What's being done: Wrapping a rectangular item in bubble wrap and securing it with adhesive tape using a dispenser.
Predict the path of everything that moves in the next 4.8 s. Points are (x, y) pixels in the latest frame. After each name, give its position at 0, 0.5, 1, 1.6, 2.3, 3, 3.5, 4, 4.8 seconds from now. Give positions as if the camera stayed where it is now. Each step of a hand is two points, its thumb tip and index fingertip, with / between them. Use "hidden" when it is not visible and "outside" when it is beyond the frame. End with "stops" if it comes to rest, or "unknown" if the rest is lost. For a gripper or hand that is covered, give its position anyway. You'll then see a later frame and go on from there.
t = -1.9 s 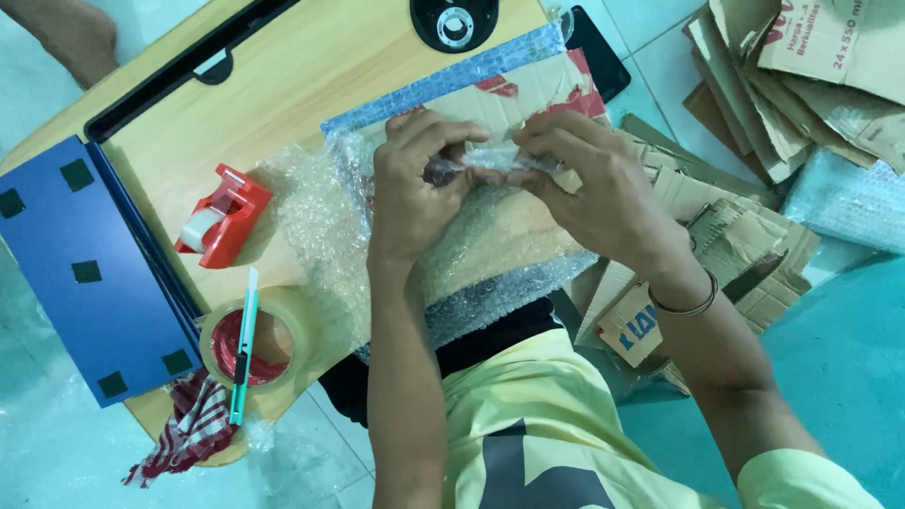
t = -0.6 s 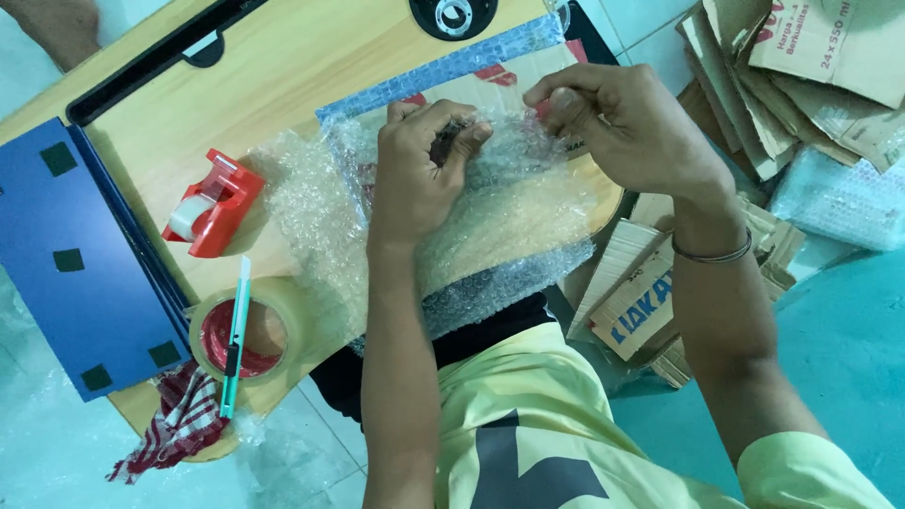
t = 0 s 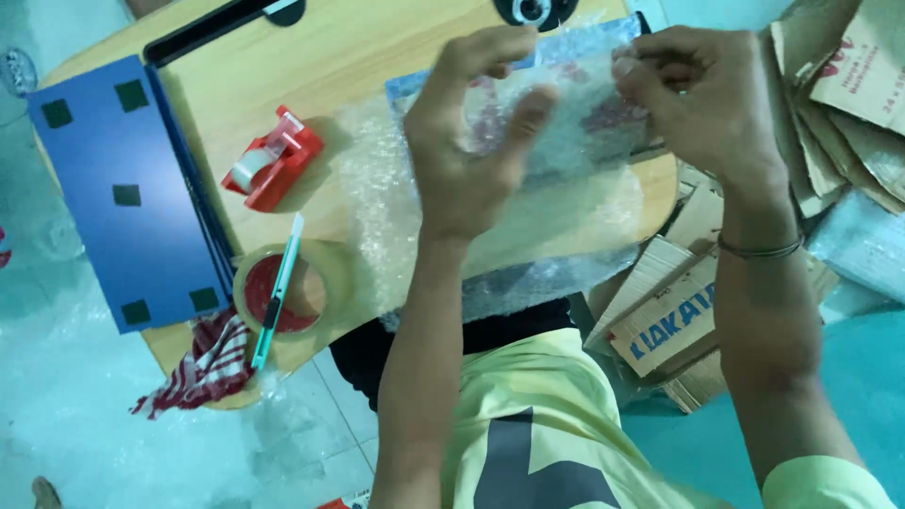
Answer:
clear bubble wrap sheet: (516, 177) (514, 154) (499, 137) (493, 129) (491, 95) (487, 102) (457, 84) (443, 89) (448, 81)
flat blue package with cardboard cover: (544, 106) (544, 106) (544, 106) (544, 106) (544, 106) (544, 106) (520, 118) (538, 125) (621, 129)
left hand: (562, 94)/(533, 43) (472, 212)/(469, 172) (467, 138)/(449, 86) (427, 206)/(427, 158) (461, 243)/(446, 203) (497, 238)/(462, 156) (461, 216)/(431, 152) (450, 222)/(430, 139) (451, 233)/(412, 120)

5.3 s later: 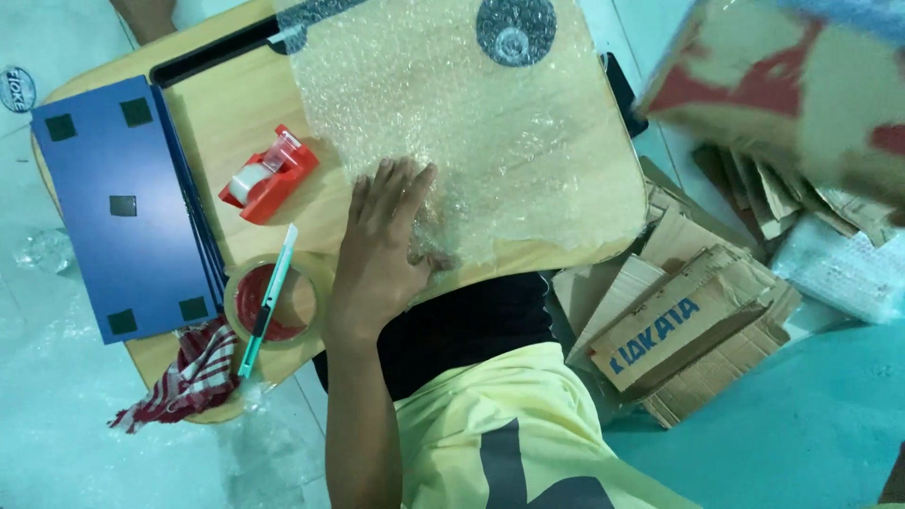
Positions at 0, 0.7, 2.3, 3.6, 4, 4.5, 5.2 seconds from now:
clear bubble wrap sheet: (460, 127) (504, 228) (436, 155) (453, 239) (452, 241) (449, 244) (435, 248)
flat blue package with cardboard cover: (555, 156) (475, 137) (506, 163) (509, 170) stops
left hand: (455, 266)/(431, 167) (423, 266)/(408, 229) (571, 262)/(565, 248) (545, 284)/(549, 274) (543, 292)/(559, 271) (539, 288)/(547, 278) (532, 269)/(544, 249)

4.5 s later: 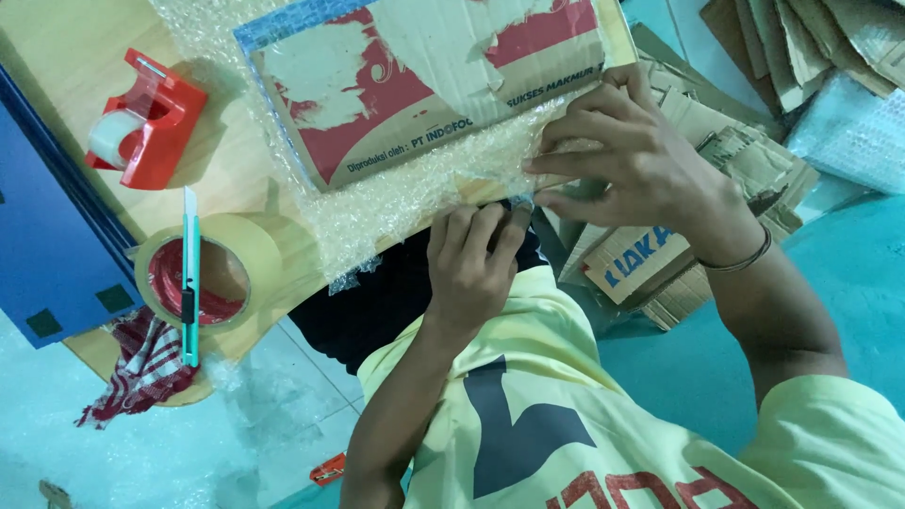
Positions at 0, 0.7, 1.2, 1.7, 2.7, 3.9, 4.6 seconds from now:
clear bubble wrap sheet: (410, 177) (389, 185) (384, 186) (388, 188) (379, 193) (384, 188) (388, 190)
left hand: (513, 220)/(520, 208) (500, 200)/(510, 174) (505, 203)/(516, 171) (519, 199)/(528, 176) (506, 195)/(521, 184) (513, 199)/(526, 191) (520, 192)/(530, 185)
right hand: (546, 190)/(536, 165) (525, 222)/(542, 170) (554, 211)/(552, 198) (547, 213)/(543, 213) (540, 209)/(540, 209) (540, 214)/(541, 204) (534, 215)/(541, 203)

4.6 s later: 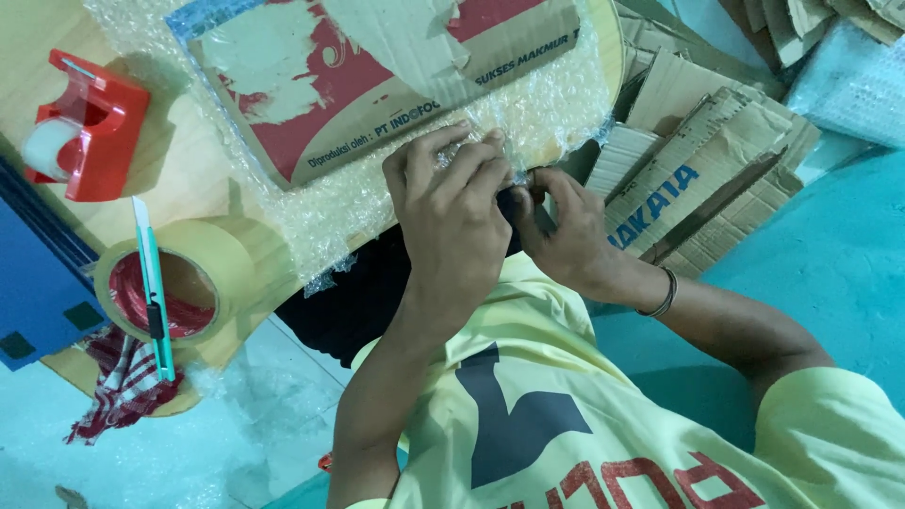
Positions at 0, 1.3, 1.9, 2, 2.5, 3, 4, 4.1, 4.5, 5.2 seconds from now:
clear bubble wrap sheet: (361, 177) (364, 176) (374, 183) (374, 183) (370, 180) (361, 185) (403, 143) stops
left hand: (500, 172)/(510, 164) (510, 188)/(511, 177) (515, 161)/(511, 163) (520, 157)/(515, 163) (510, 144)/(513, 149) (515, 188)/(517, 161) (406, 310)/(404, 296) (394, 311)/(402, 306) (212, 360)/(208, 359) (237, 398)/(219, 358)
right hand: (520, 195)/(526, 183) (529, 196)/(526, 196) (519, 196)/(518, 191) (517, 190)/(517, 189) (509, 216)/(519, 220) (517, 219)/(514, 214) (435, 287)/(432, 284) (432, 289)/(427, 287) (435, 278)/(430, 272) (450, 256)/(458, 255)

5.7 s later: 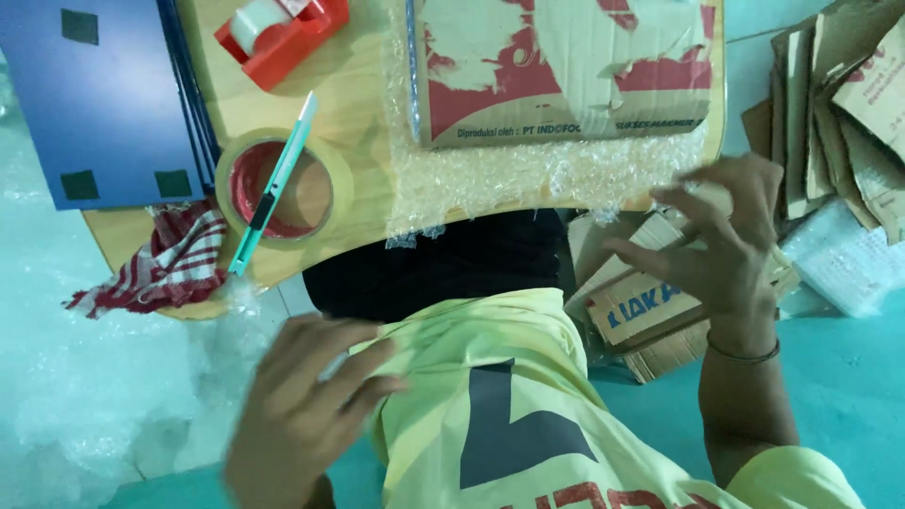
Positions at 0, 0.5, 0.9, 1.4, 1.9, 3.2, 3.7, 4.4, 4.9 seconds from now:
clear bubble wrap sheet: (544, 167) (537, 50) (538, 58) (537, 1) (546, 5) (561, 0) outside outside outside
left hand: (399, 381)/(387, 347) (445, 247)/(466, 196) (424, 250)/(456, 215) (405, 206)/(452, 152) (423, 143)/(447, 94) (483, 157)/(516, 148) (542, 164)/(503, 148) (517, 143)/(504, 149) (509, 175)/(495, 167)
right hand: (605, 239)/(653, 194) (629, 228)/(637, 193) (658, 232)/(646, 216) (660, 183)/(665, 167) (670, 129)/(715, 89) (513, 185)/(549, 133) (611, 149)/(620, 139) (500, 200)/(527, 133) (495, 179)/(529, 126)

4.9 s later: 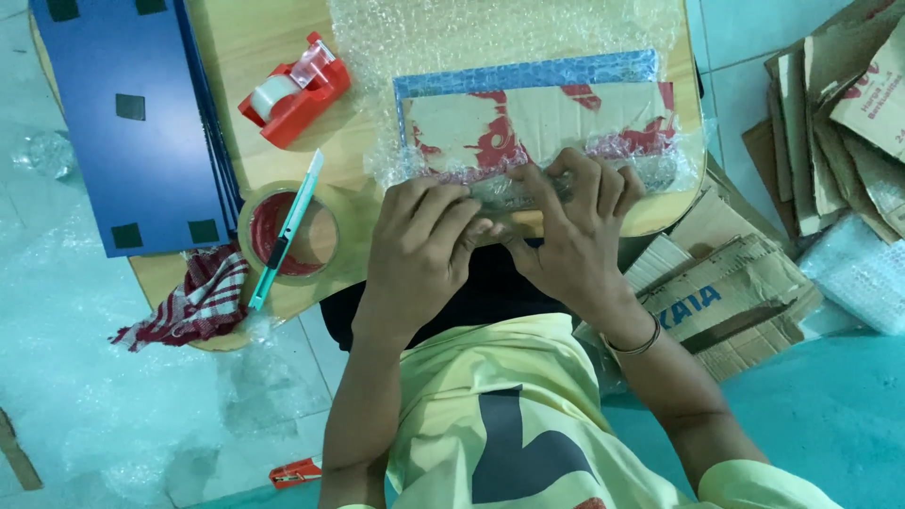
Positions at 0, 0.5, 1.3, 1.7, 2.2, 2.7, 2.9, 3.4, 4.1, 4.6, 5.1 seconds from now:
clear bubble wrap sheet: (509, 54) (517, 53) (528, 43) (523, 41) (522, 47) (516, 48) (517, 50) (505, 57) stops
red tape dispenser: (296, 91) (296, 91) (296, 91) (296, 91) (308, 81) (516, 192) (503, 176) (496, 186) (500, 189) stops
left hand: (495, 213)/(483, 205) (467, 226)/(477, 215) (246, 341)/(217, 339) (254, 191)/(218, 167) (305, 107)/(272, 71) (519, 233)/(496, 145) (516, 221)/(477, 130) (509, 228)/(489, 164) (510, 223)/(496, 170) (505, 226)/(489, 167) (501, 226)/(489, 167)
right hand: (485, 214)/(516, 164) (499, 178)/(523, 156) (483, 180)/(531, 165) (487, 185)/(531, 162) (488, 186)/(530, 163) (487, 199)/(518, 154) (490, 206)/(534, 169) (546, 205)/(548, 149) (530, 214)/(551, 199) (573, 210)/(584, 210) (576, 184)/(569, 203)

